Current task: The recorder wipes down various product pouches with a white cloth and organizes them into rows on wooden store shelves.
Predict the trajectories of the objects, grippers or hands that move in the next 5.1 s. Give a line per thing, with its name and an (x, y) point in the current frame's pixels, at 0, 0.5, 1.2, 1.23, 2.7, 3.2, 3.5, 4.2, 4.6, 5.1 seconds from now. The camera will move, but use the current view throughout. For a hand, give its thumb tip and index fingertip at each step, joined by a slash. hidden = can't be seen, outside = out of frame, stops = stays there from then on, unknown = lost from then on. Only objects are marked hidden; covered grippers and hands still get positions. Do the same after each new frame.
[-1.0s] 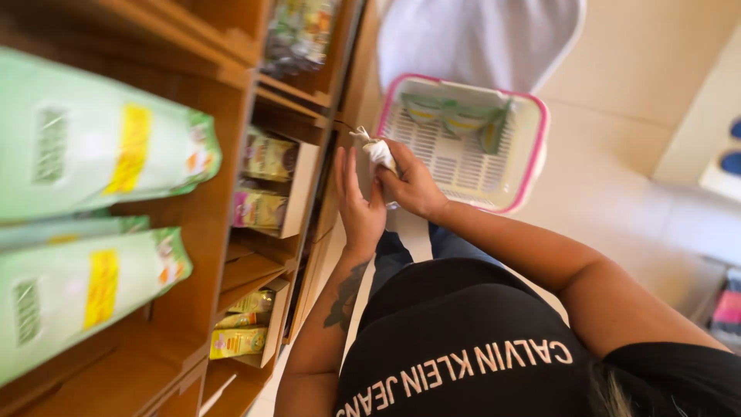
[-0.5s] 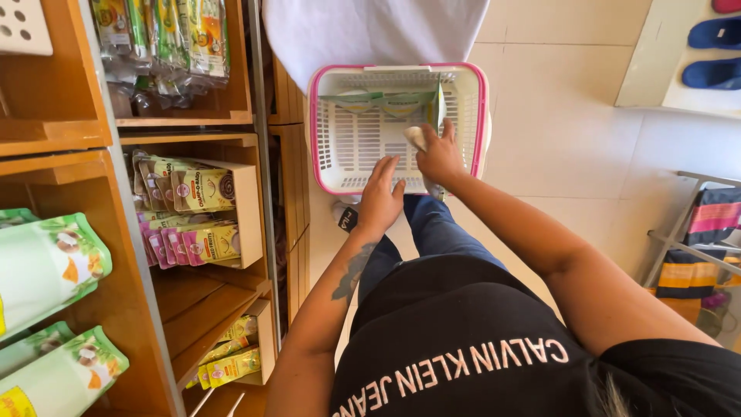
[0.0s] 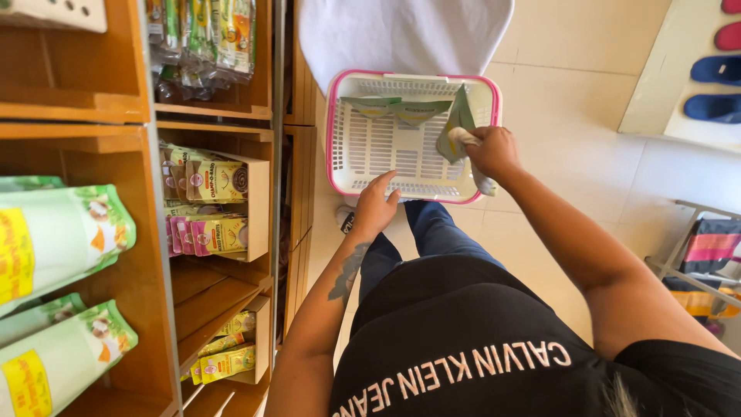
white cloth: (469, 148) (438, 215) (274, 299) (290, 292) (168, 367) (171, 368) (171, 362) (169, 341) (282, 237) (407, 137)
green Mylin pouch: (456, 125) (367, 216) (206, 255) (205, 265) (37, 400) (41, 389) (43, 385) (79, 356) stops
left hand: (399, 193)/(395, 171) (369, 232)/(361, 194) (256, 272)/(238, 256) (250, 280)/(231, 262) (104, 383)/outside (120, 370)/outside (118, 365)/outside (175, 368)/(99, 413) (293, 247)/(257, 232) (409, 159)/(398, 133)
right hand: (467, 151)/(468, 137) (439, 227)/(415, 204) (316, 313)/(288, 327) (317, 302)/(285, 312) (126, 383)/(68, 347) (137, 383)/(88, 345) (136, 379)/(82, 346) (160, 350)/(144, 323) (278, 233)/(274, 211) (404, 147)/(401, 128)

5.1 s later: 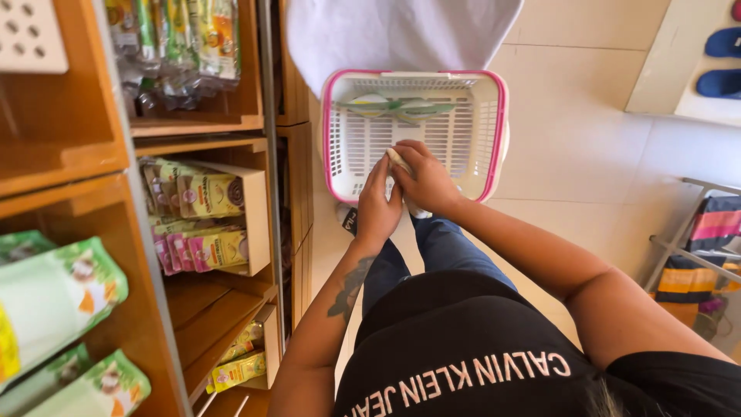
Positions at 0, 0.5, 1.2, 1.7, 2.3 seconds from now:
white cloth: (397, 160) (413, 140) (445, 224) (391, 290) (327, 266)
green Mylin pouch: (419, 110) (417, 120) (391, 209) (344, 234) (274, 219)
left hand: (399, 182)/(388, 155) (400, 173)/(393, 153) (409, 226)/(401, 195) (343, 269)/(345, 253) (279, 266)/(278, 250)
right hand: (394, 170)/(391, 150) (413, 148)/(416, 141) (427, 218)/(435, 215) (377, 286)/(355, 262) (339, 291)/(313, 281)

